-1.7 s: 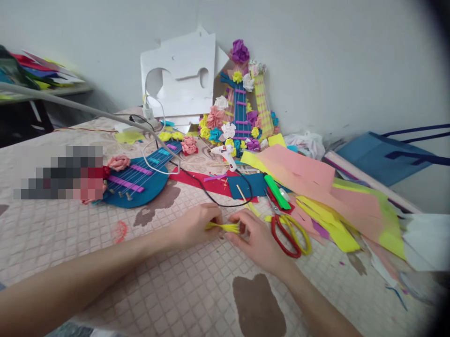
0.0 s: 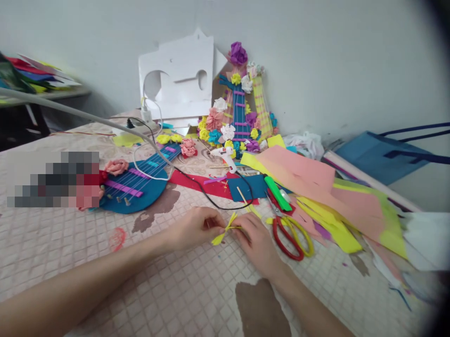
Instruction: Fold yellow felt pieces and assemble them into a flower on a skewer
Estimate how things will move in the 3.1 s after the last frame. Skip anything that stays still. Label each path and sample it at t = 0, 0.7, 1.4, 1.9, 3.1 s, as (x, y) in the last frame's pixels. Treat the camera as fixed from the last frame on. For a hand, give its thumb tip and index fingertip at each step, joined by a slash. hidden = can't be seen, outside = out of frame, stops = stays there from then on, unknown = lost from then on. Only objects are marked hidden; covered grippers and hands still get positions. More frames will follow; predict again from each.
left hand: (222, 229)/(223, 233) (223, 242)/(224, 238) (219, 237)/(227, 225) (219, 234)/(229, 224) (218, 237)/(232, 225)
right hand: (235, 229)/(232, 232) (235, 232)/(231, 233) (232, 238)/(231, 230) (233, 245)/(230, 227) (234, 247)/(228, 223)

